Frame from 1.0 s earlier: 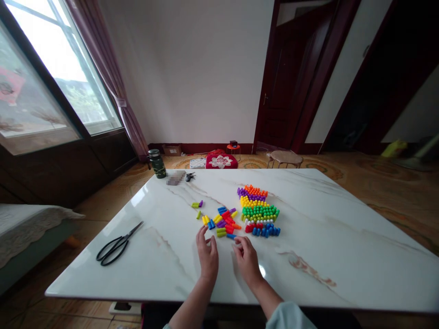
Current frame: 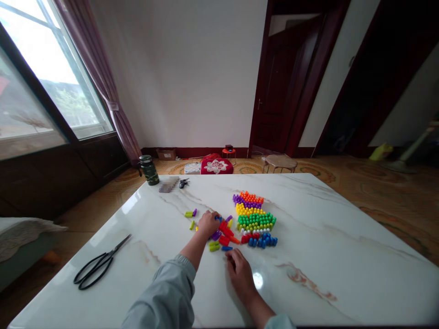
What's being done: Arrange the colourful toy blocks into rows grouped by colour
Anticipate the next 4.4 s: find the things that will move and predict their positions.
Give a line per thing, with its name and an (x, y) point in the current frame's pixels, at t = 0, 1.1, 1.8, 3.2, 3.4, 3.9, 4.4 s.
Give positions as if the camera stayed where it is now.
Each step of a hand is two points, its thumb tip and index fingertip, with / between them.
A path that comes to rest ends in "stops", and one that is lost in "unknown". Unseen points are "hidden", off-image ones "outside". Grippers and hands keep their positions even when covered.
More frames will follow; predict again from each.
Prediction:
blue toy block: (220, 219) (229, 253) (283, 234) (277, 238) stops
blue toy block: (226, 249) (226, 249) (226, 249) (229, 259) (231, 263) (232, 261) hidden
blue toy block: (205, 235) (205, 235) (205, 235) (205, 238) (204, 242) (204, 247) (221, 259)
yellow toy block: (202, 237) (202, 237) (202, 237) (202, 237) (202, 237) (208, 240) (230, 260)
left hand: (217, 220)/(219, 218) (223, 263)/(226, 255) (227, 261)/(225, 250) (205, 250)/(208, 244) (205, 244)/(204, 236) (208, 247)/(205, 246) (220, 261)/(223, 259)
right hand: (231, 261)/(225, 257) (230, 255)/(229, 253) (289, 235)/(286, 232) (231, 262)/(228, 253) (231, 263)/(231, 260) (231, 263)/(228, 258) (234, 260)/(228, 254)

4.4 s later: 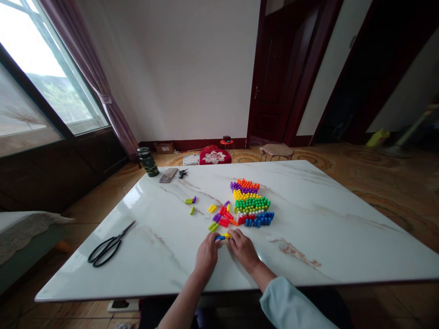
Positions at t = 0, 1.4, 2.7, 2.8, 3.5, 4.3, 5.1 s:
blue toy block: hidden (261, 237) (265, 228) (260, 226) (235, 230) (277, 215) (275, 217)
blue toy block: (219, 238) (253, 232) (273, 219) stops
yellow toy block: (226, 236) (218, 226) stops
left hand: (218, 239)/(221, 238) (221, 241)/(223, 240) (220, 239)/(221, 241) (220, 239)/(221, 242) (219, 238)/(221, 241) (219, 238)/(221, 241) (212, 230)/(217, 228)
right hand: (232, 238)/(225, 234) (256, 234)/(254, 231) (268, 222)/(264, 222) (262, 225)/(260, 222) (236, 231)/(236, 229) (278, 214)/(274, 211) (246, 246)/(242, 244)

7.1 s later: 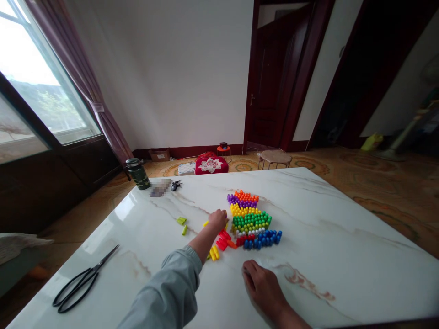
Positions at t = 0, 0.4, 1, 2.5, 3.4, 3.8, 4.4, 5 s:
purple toy block: hidden hidden (225, 272) (205, 263) (205, 264) (204, 262) (205, 265) (234, 233)
purple toy block: hidden hidden (224, 281) (224, 267) stops
purple toy block: (222, 218) (221, 216) (225, 254) (264, 206) (257, 204) stops
left hand: (229, 219)/(226, 214) (224, 210)/(225, 216) (229, 251)/(230, 250) (200, 244)/(204, 249) (200, 243)/(204, 251) (198, 242)/(203, 249) (200, 244)/(203, 251) (205, 244)/(207, 249)
right hand: (248, 273)/(244, 274) (248, 272)/(244, 273) (227, 253)/(230, 250) (266, 206)/(262, 206) (261, 205)/(257, 206) (238, 218)/(234, 216) (214, 265)/(206, 262) (236, 236)/(232, 232)

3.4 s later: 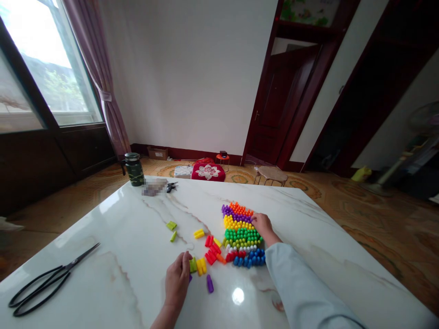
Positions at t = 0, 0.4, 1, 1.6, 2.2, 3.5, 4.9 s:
purple toy block: (190, 278) (189, 276) (190, 280) (226, 248) (257, 220) (254, 220) (254, 220)
lime green toy block: (171, 226) (171, 226) (171, 226) (171, 226) (171, 226) (170, 226) (181, 272)
left hand: (188, 254)/(191, 263) (187, 252)/(190, 261) (189, 255)/(190, 263) (193, 255)/(195, 261) (195, 255)/(195, 262) (178, 239)/(180, 229) (185, 270)/(183, 267)
right hand: (255, 221)/(250, 221) (232, 231)/(228, 228) (199, 280)/(192, 276) (227, 251)/(224, 246) (260, 221)/(257, 219) (225, 302)/(217, 298) (200, 276)/(205, 250)

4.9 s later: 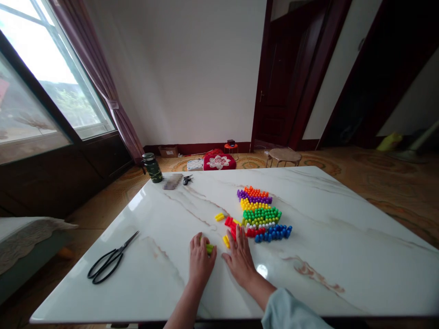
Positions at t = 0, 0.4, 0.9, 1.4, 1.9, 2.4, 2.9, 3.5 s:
lime green toy block: (209, 249) (210, 248) (211, 248) (214, 243) (222, 245) (227, 248) (227, 240) (231, 242)
yellow toy block: (226, 241) (219, 229) (217, 224) stops
yellow toy block: (219, 217) (213, 214) (206, 212) stops
red toy block: (233, 233) (228, 227) (221, 219) stops
red toy block: (229, 221) (219, 213) (213, 212) stops
red toy block: (234, 227) (224, 216) (218, 212) stops
left hand: (212, 247)/(210, 245) (213, 246)/(211, 244) (213, 245)/(212, 243) (219, 238)/(213, 246) (207, 239)/(221, 228) (218, 240)/(226, 229) (227, 245)/(225, 234) (228, 247)/(229, 246)
right hand: (226, 251)/(228, 230) (218, 232)/(221, 215) (224, 230)/(229, 216) (232, 256)/(233, 244) (227, 260)/(230, 242) (230, 255)/(225, 244) (229, 243)/(227, 238) (233, 245)/(232, 240)

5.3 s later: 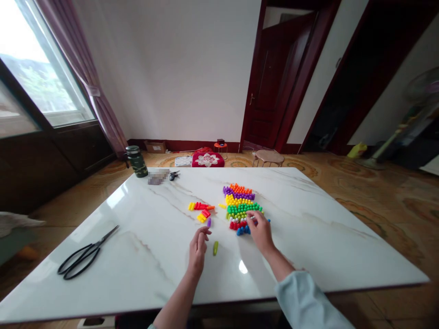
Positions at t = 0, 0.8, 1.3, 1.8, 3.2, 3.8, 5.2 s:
narrow lime green toy block: (215, 248) (215, 248) (215, 248) (215, 248) (215, 248) (215, 248) (267, 214)
lime green toy block: hidden (207, 236) (218, 237) (247, 220) (261, 215) stops
right hand: (248, 218)/(245, 214) (212, 240)/(207, 232) (222, 236)/(223, 233) (252, 224)/(250, 220) (268, 215)/(261, 214) (236, 231)/(229, 228) (271, 215)/(264, 209)

